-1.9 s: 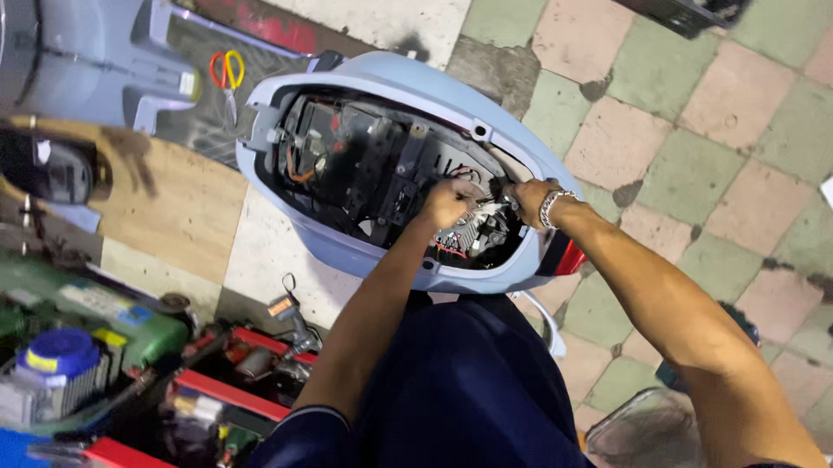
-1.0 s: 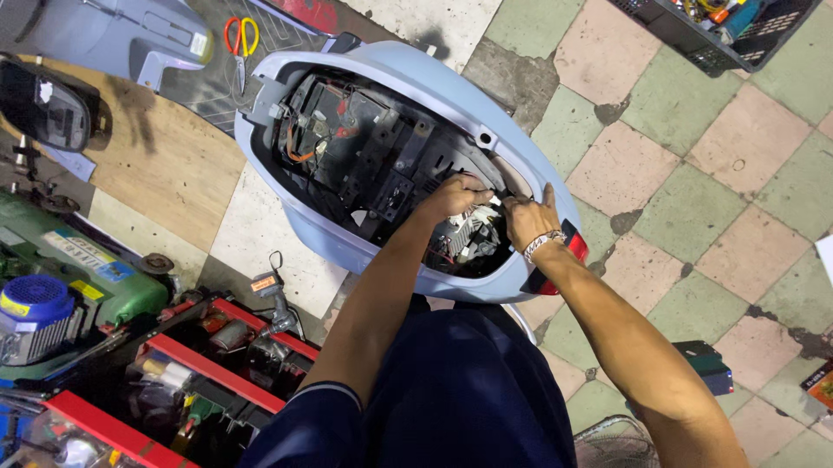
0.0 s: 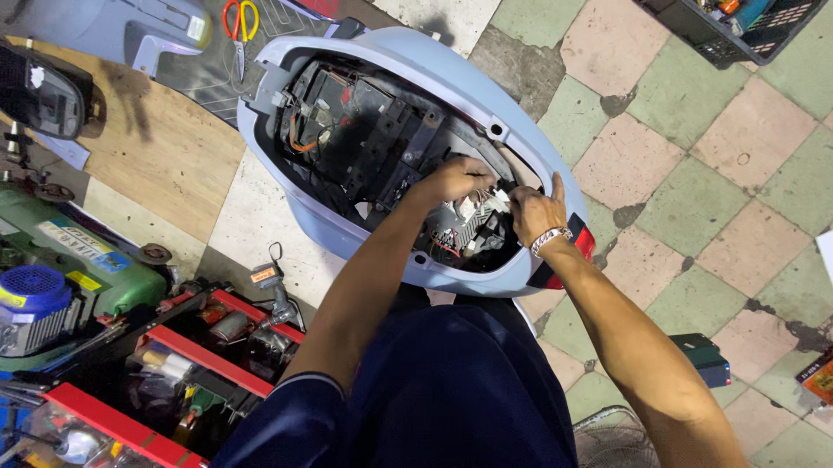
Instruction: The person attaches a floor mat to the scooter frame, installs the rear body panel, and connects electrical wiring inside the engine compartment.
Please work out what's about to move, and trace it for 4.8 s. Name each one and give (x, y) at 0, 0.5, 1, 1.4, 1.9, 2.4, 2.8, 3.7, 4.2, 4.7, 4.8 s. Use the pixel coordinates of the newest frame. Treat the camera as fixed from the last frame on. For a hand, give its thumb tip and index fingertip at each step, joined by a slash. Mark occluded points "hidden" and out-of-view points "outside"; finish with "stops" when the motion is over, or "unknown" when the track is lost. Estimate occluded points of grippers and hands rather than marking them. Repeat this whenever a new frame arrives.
left hand: (490, 187)/(490, 182) (490, 204)/(486, 199) (482, 186)/(483, 182) (488, 180)/(488, 176) (497, 180)/(496, 176) (497, 195)/(498, 191) (487, 196)/(487, 191) (513, 196)/(514, 195) (491, 197)/(495, 199) (490, 187)/(495, 190) (486, 196)/(491, 194)
right hand: (512, 203)/(511, 198) (515, 204)/(514, 199) (521, 209)/(518, 196) (521, 211)/(513, 197) (514, 204)/(515, 201) (518, 209)/(515, 203) (527, 216)/(517, 186) (530, 217)/(523, 180) (528, 216)/(526, 207) stops

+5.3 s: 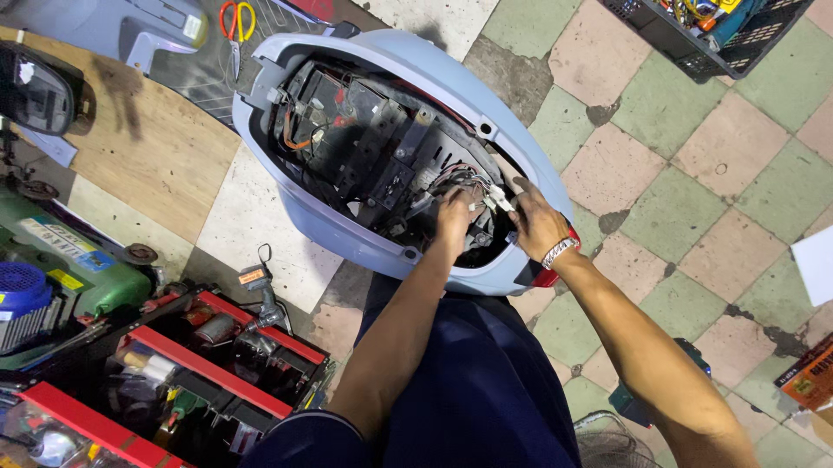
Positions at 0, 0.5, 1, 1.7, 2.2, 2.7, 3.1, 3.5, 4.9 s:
wire bundle with white connectors: (492, 196) (493, 207) (491, 207) (490, 212) (487, 208) (486, 214) (490, 194) (492, 191) (488, 183)
left hand: (469, 192)/(474, 185) (493, 188)/(489, 187) (484, 194)/(475, 191) (490, 199)/(483, 194) (489, 199)/(487, 194) (489, 205)/(486, 203) (486, 181)/(485, 178) (487, 172)/(480, 177) (516, 232)/(503, 222)
right hand: (511, 216)/(516, 207) (512, 219)/(513, 211) (512, 214)/(512, 207) (516, 214)/(511, 208) (500, 210)/(508, 211) (503, 212)/(510, 212) (515, 224)/(556, 201) (492, 261)/(547, 237) (487, 264)/(545, 239)

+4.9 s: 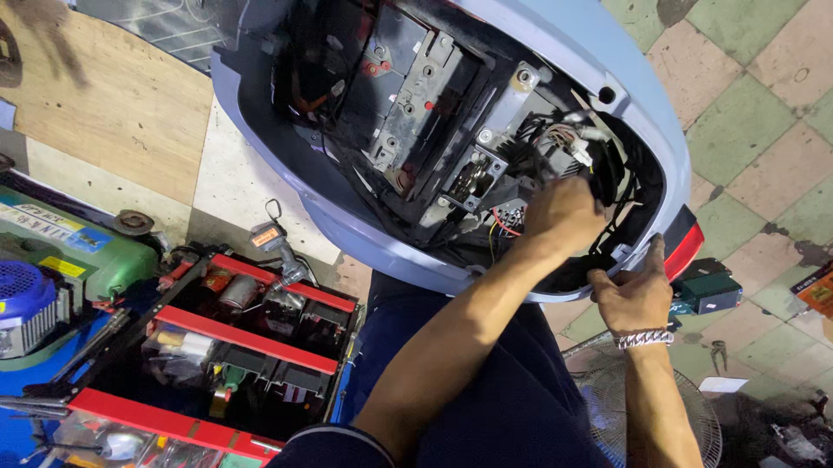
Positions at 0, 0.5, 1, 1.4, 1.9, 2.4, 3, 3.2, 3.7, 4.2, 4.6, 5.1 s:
light blue scooter rear body panel: (547, 32) (533, 32) (518, 19) (521, 15) outside stops
wire bundle with white connectors: (570, 149) (562, 144) (562, 144) (562, 144) (569, 146) (562, 166) (567, 169) (569, 168) (563, 170) (557, 171) (579, 154) (584, 146)
left hand: (607, 213)/(585, 195) (638, 242)/(637, 224) (584, 215)/(582, 206) (588, 215)/(586, 203) (595, 137)/(560, 156) (574, 172)/(562, 166) (585, 182)/(569, 177) (585, 180)/(567, 176) (576, 196)/(565, 192) (544, 193)/(546, 185) (567, 192)/(575, 160) (439, 239)/(437, 219)
right hand: (594, 275)/(670, 242) (587, 277)/(664, 243) (589, 262)/(660, 230) (599, 243)/(659, 202) (587, 218)/(588, 208) (588, 220)/(589, 213) (595, 221)/(596, 213) (594, 218)/(596, 211) (591, 214)/(589, 202) (615, 220)/(616, 203) (636, 260)/(633, 255) (528, 229)/(529, 210)

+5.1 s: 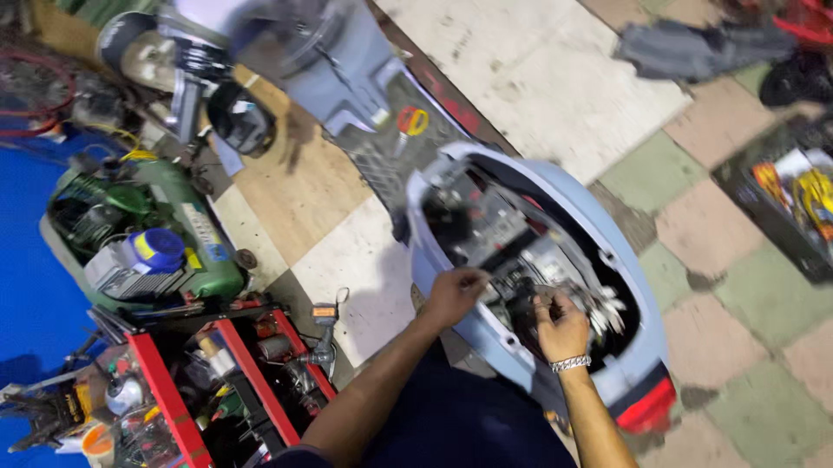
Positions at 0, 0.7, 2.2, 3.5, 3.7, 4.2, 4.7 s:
long gray rubber strap: hidden (264, 49) (227, 40) (238, 64) outside outside outside
scooter handlebar with blue cowl: (280, 26) (280, 26) (280, 26) (280, 26) (280, 26) outside outside
left hand: (480, 283)/(483, 273) (303, 217)/(308, 214) outside (164, 110)/(177, 104) (154, 85)/(170, 81) outside outside
right hand: (537, 298)/(541, 290) (320, 234)/(326, 228) (147, 23)/outside (216, 57)/(240, 41) (270, 64)/(289, 55) outside (335, 35)/(329, 41)

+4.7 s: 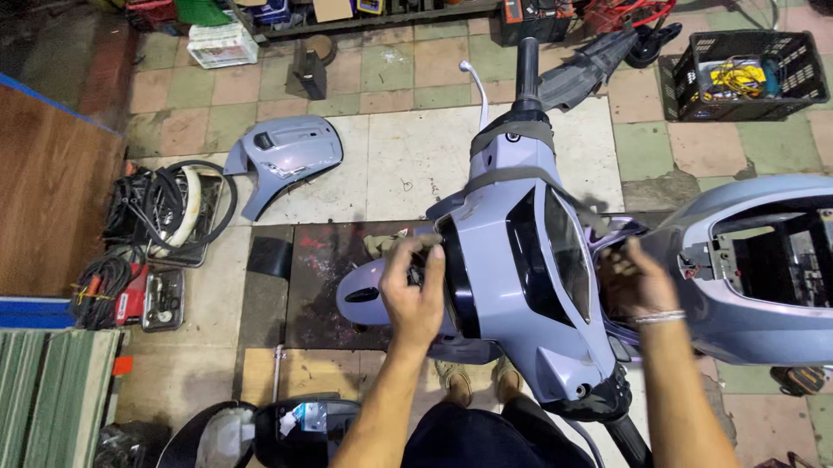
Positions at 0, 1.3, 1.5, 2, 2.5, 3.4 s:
long gray rubber strap: (510, 175) (519, 147) (518, 149) (460, 149) (445, 249) (423, 394)
left hand: (436, 248)/(434, 240) (498, 151)/(502, 119) (485, 145)/(484, 134) (438, 141)/(435, 140) (380, 268)/(387, 272) (337, 461)/(340, 447)
right hand: (624, 240)/(620, 250) (574, 131)/(570, 135) (557, 160)/(555, 151) (587, 91)/(582, 79) (566, 190)/(574, 162) (591, 272)/(567, 275)

